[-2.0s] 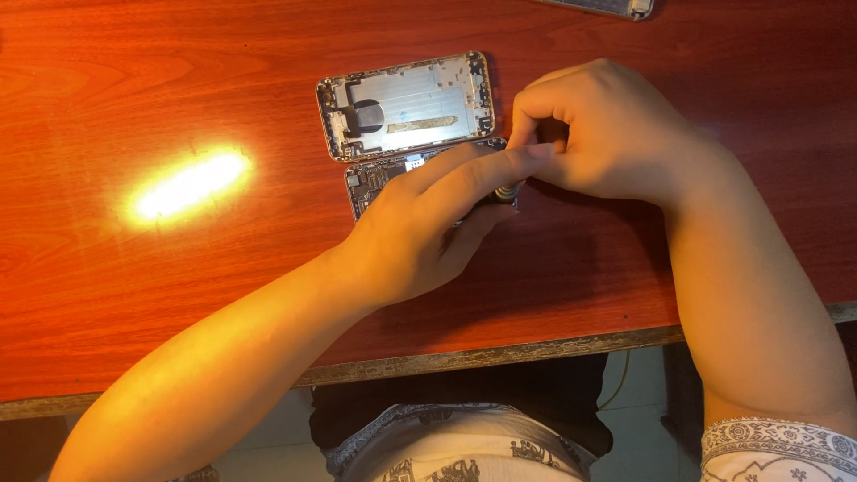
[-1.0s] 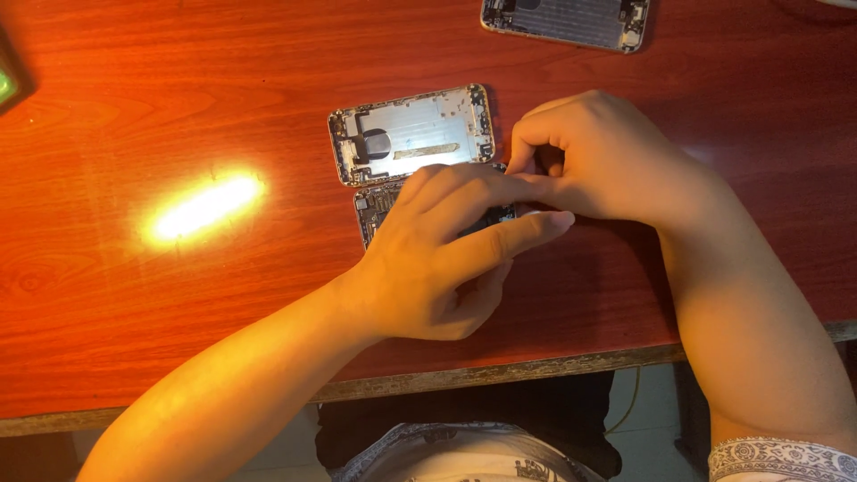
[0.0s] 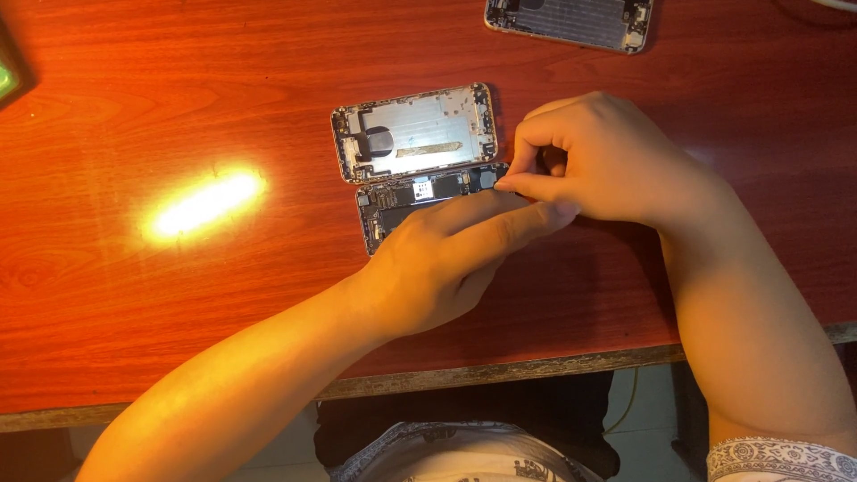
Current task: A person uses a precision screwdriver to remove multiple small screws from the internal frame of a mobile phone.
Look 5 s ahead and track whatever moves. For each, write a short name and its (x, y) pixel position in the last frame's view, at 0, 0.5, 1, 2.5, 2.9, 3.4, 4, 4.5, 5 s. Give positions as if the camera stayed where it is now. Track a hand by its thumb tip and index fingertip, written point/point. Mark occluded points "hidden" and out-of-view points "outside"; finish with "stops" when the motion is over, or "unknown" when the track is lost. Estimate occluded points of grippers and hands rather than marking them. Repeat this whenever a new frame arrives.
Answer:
metal precision screwdriver: hidden (469, 164) (494, 190) stops
left hand: (498, 228)/(560, 208) (485, 194)/(466, 111) (498, 214)/(509, 146) (498, 211)/(510, 144) (500, 214)/(512, 145) (499, 211)/(501, 141) (490, 215)/(511, 151) stops
right hand: (506, 186)/(532, 191) (501, 192)/(515, 188) stops

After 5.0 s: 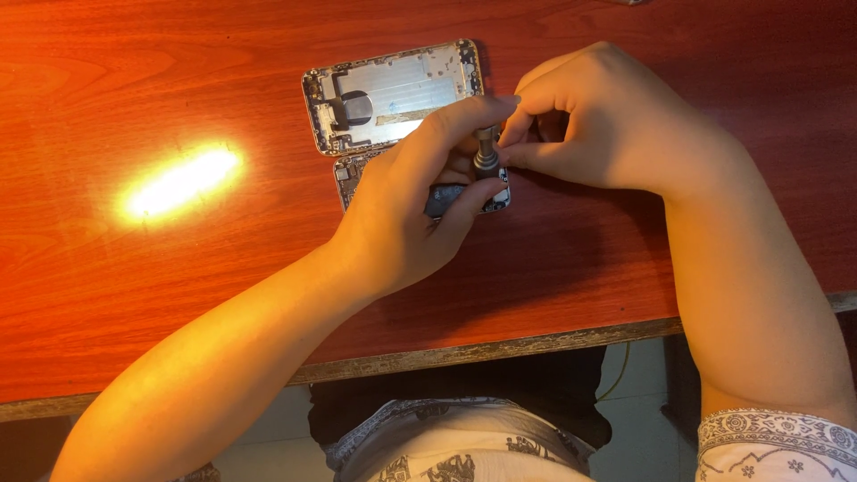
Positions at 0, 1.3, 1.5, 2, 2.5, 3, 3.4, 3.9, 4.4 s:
metal precision screwdriver: (486, 159) (440, 111) (460, 124) (483, 139) (496, 157) (579, 224) (181, 276) (52, 253) (108, 242)
left hand: (482, 184)/(504, 111) (462, 141)/(426, 49) (476, 149)/(460, 68) (493, 166)/(491, 80) (501, 178)/(518, 111) (530, 230)/(572, 193) (211, 285)/(178, 270) (80, 237)/(55, 247) (120, 224)/(120, 226)
right hand: (507, 156)/(510, 158) (499, 152)/(521, 143) (496, 142)/(524, 137) (504, 143)/(521, 147) (522, 135)/(555, 139) (503, 144)/(526, 144) (506, 147)/(529, 144) stops

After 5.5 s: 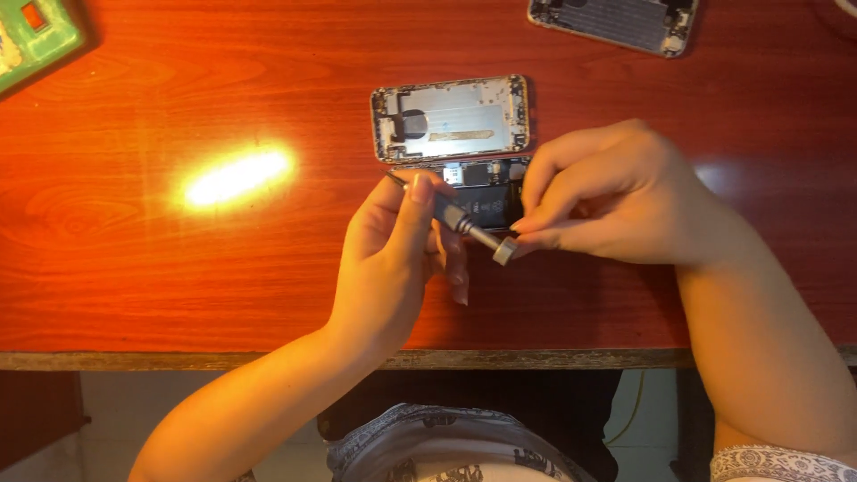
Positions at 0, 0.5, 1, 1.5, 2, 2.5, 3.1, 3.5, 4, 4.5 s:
metal precision screwdriver: (453, 217) (450, 216) (379, 332) (433, 292) (499, 173) (429, 173) (457, 132) (484, 129) (504, 162) (508, 171)
left hand: (423, 187)/(443, 198) (418, 193)/(440, 201) (366, 286)/(386, 307) (412, 287)/(432, 284) (493, 194)/(532, 150) (431, 172)/(452, 113) (469, 157)/(453, 88) (473, 138)/(479, 118) (501, 179)/(495, 150) (508, 179)/(510, 158)
right hand: (521, 248)/(528, 238) (515, 243)/(530, 237) (558, 125)/(553, 131) (567, 97)/(564, 91) (564, 99)/(558, 101) (563, 104)/(559, 98) (564, 95)/(564, 95) (533, 164)/(543, 159) (534, 165)/(539, 157) (535, 181)/(549, 172)

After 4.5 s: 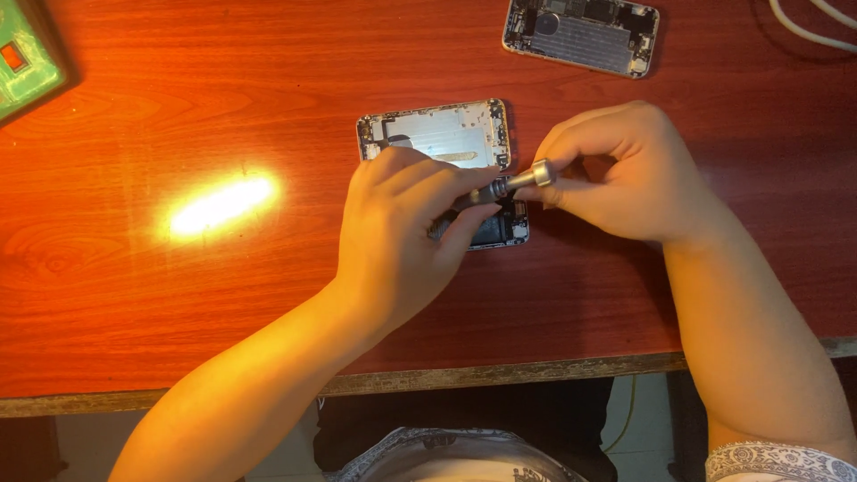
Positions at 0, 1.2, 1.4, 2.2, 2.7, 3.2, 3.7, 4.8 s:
metal precision screwdriver: (493, 191) (517, 187) (516, 186) (525, 198) (514, 195) hidden hidden (489, 163)
left hand: (492, 199)/(493, 179) (514, 207)/(519, 150) (518, 204)/(520, 148) (524, 214)/(545, 171) (513, 214)/(522, 160) (496, 230)/(558, 218) (503, 246)/(562, 209) (492, 187)/(475, 122)
right hand: (518, 199)/(531, 190) (529, 179)/(534, 185) (526, 182)/(532, 190) (538, 183)/(552, 189) (527, 184)/(537, 191) (518, 191)/(533, 190) (521, 193)/(542, 195) (507, 213)/(513, 203)

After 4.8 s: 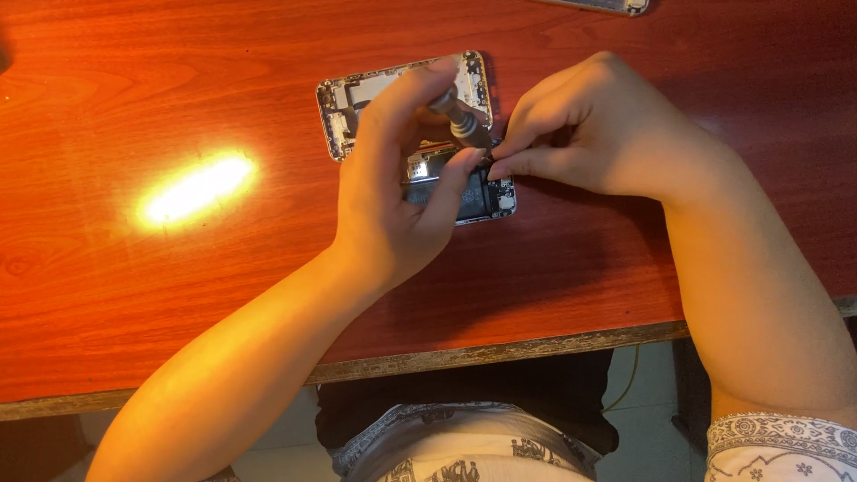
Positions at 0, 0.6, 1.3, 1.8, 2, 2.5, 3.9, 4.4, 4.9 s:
metal precision screwdriver: (465, 125) (500, 148) (510, 165) hidden hidden hidden (453, 109) (481, 127) (468, 117)
left hand: (471, 152)/(443, 76) (487, 175)/(504, 100) (488, 182)/(529, 136) (485, 218)/(552, 162) (489, 199)/(547, 147) (483, 189)/(559, 158) (471, 132)/(421, 51) (486, 150)/(479, 73) (480, 142)/(449, 66)
right hand: (492, 180)/(498, 169) (515, 136)/(519, 136) (522, 139)/(538, 149) (521, 150)/(528, 154) (537, 151)/(528, 163) (541, 156)/(526, 164) (504, 165)/(514, 161) (521, 128)/(518, 131) (500, 174)/(510, 170)

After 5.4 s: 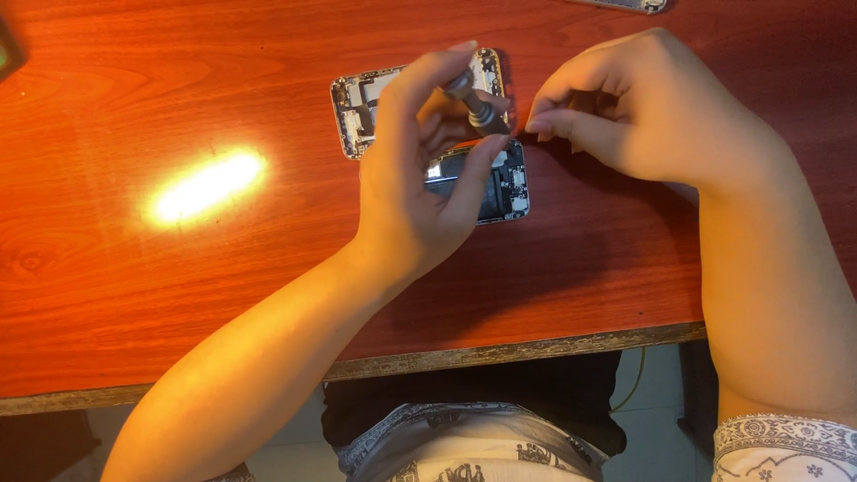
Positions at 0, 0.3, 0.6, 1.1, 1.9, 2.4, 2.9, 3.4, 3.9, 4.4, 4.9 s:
metal precision screwdriver: (482, 114) (494, 123) (486, 121) (472, 108) (475, 113) (500, 127) (510, 137) (519, 147) (528, 157) (514, 139) (518, 145)
left hand: (499, 142)/(467, 60) (504, 147)/(489, 68) (497, 144)/(477, 69) (490, 133)/(445, 60) (496, 137)/(459, 60) (509, 149)/(504, 73) (493, 180)/(574, 131) (500, 180)/(563, 129) (515, 165)/(552, 121) (506, 157)/(522, 99) (509, 162)/(530, 104)
right hand: (534, 127)/(531, 130) (537, 119)/(536, 135) (523, 142)/(524, 140) (505, 160)/(520, 150) (524, 137)/(531, 133) (517, 150)/(533, 146) (544, 133)/(544, 149) (551, 136)/(541, 151) (546, 135)/(558, 143) (523, 141)/(538, 143) (533, 139)/(546, 144)

